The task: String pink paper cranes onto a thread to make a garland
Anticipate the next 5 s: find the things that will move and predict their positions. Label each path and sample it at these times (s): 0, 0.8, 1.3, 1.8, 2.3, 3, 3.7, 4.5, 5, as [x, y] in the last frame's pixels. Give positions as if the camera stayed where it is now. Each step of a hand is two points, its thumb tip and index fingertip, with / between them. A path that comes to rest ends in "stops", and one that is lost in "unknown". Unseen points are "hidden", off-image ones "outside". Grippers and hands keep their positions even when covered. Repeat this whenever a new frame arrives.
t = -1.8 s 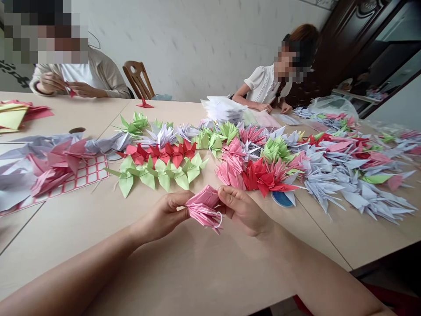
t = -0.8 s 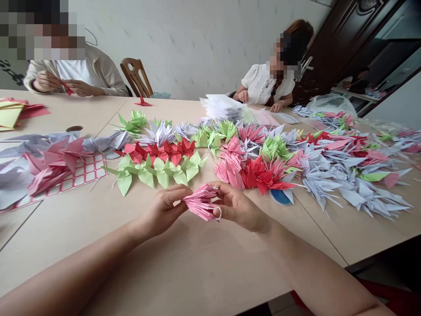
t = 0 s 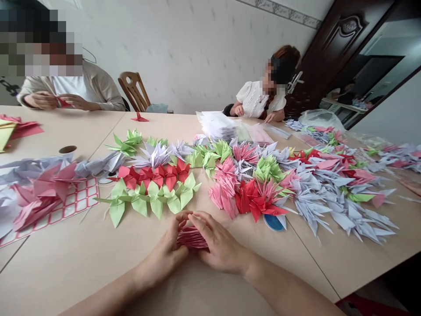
compact bundle of pink paper cranes: [192, 236] [200, 221] [206, 162] [200, 172] [197, 174] [200, 176] stops
left hand: [183, 248]/[193, 216] [174, 245]/[178, 222] [165, 254]/[170, 253] [164, 256]/[170, 255] [162, 258]/[170, 255] [178, 257]/[181, 255] [163, 266]/[172, 256] outside outside
right hand: [199, 246]/[187, 216] [198, 226]/[193, 209] [201, 167]/[207, 157] [197, 174]/[202, 160] [197, 166]/[198, 160] [182, 241]/[179, 243] [187, 247]/[183, 243] [189, 247]/[186, 244] [189, 249]/[187, 243]

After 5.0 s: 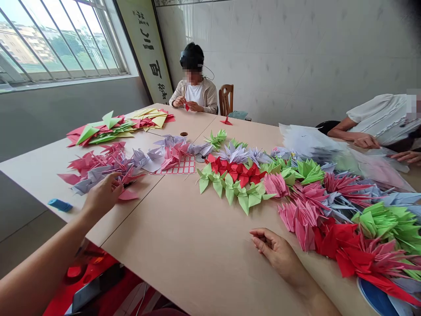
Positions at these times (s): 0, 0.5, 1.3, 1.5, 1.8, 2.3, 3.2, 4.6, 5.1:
string of pink paper cranes: [128, 186] [129, 184] [129, 184] [129, 184] [143, 189] [135, 193] [135, 193] [147, 191] [149, 187]
loose cluster of pink paper cranes: [93, 163] [93, 163] [111, 156] [111, 155] [97, 161] [102, 164] [100, 159] [99, 165] [99, 165]
left hand: [123, 184]/[121, 174] [119, 177]/[116, 170] [121, 153]/[118, 154] [123, 157]/[121, 157] [145, 192]/[150, 189] [100, 168]/[100, 161] [98, 162]/[99, 161] [128, 168]/[132, 172] [137, 172]/[136, 173]

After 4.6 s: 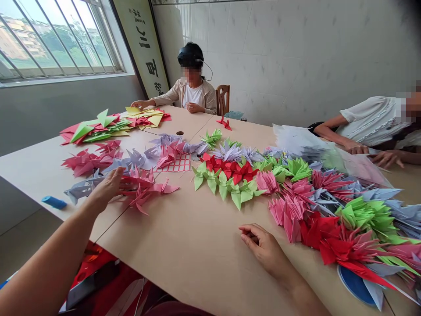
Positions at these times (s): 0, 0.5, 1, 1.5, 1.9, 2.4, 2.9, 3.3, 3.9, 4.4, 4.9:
string of pink paper cranes: [143, 189] [145, 185] [163, 192] [180, 206] [224, 225] [228, 235] [249, 231] [242, 232] [242, 232] [237, 233] [242, 238]
left hand: [124, 166]/[127, 169] [133, 169]/[131, 171] [157, 191]/[154, 191] [169, 202]/[171, 193] [218, 226]/[222, 220] [233, 215]/[233, 223] [246, 252]/[249, 248] [228, 208]/[233, 202] [226, 224]/[227, 223] [228, 226]/[226, 226] [234, 224]/[240, 205]
right hand: [242, 233]/[237, 230] [242, 234]/[237, 231] [242, 233]/[237, 230] [242, 232]/[237, 229] [242, 230]/[241, 213] [248, 230]/[243, 232] [255, 227]/[254, 220] [265, 224]/[258, 211] [270, 216]/[265, 217] [268, 221]/[260, 215] [255, 228]/[249, 220]

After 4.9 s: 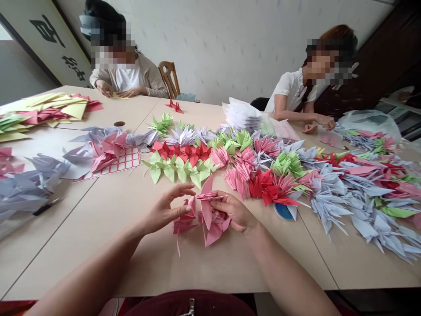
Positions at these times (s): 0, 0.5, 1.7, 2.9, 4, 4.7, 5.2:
string of pink paper cranes: [203, 215] [200, 218] [206, 215] [203, 206] [202, 209] [192, 205] [186, 205]
left hand: [190, 207]/[194, 187] [196, 197]/[195, 197] [208, 202]/[207, 186] [202, 193]/[200, 179] [181, 219]/[184, 215] [165, 212]/[165, 195] [154, 222]/[150, 196]
right hand: [209, 202]/[205, 197] [209, 202]/[202, 194] [217, 191]/[213, 195] [220, 193]/[220, 190] [223, 190]/[223, 192] [218, 196]/[215, 198] [212, 249]/[204, 233]

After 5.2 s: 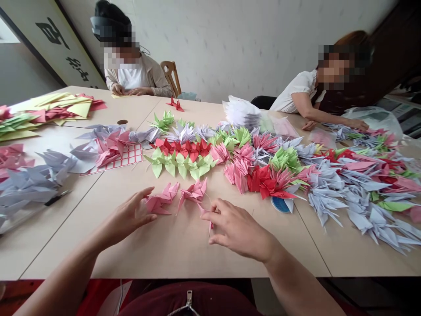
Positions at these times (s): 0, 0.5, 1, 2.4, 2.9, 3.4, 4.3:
left hand: [156, 212]/[152, 188] [149, 197]/[152, 197] [143, 195]/[146, 194] unknown
right hand: [210, 236]/[203, 221] [239, 210]/[232, 215] [235, 199]/[235, 201] [231, 210]/[232, 214] [231, 209]/[230, 211] [231, 212]/[228, 210] [239, 199]/[237, 205]

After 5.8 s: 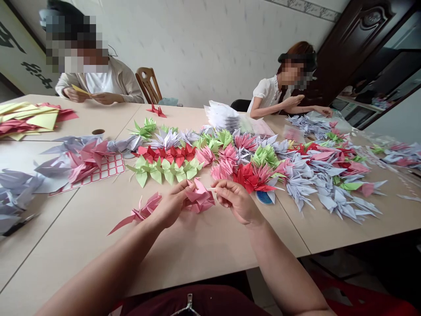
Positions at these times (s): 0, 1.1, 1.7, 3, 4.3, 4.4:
string of pink paper cranes: [187, 200] [188, 199] [188, 203] [186, 208] [182, 210] [182, 209]
left hand: [197, 185]/[195, 192] [187, 175]/[205, 183] [200, 193]/[202, 193] [169, 205]/[170, 181] [136, 217]/[137, 204] [136, 216]/[137, 204]
right hand: [216, 188]/[214, 191] [218, 175]/[214, 178] [220, 174]/[217, 180] [255, 185]/[254, 190] [241, 192]/[241, 196] [241, 192]/[240, 196]

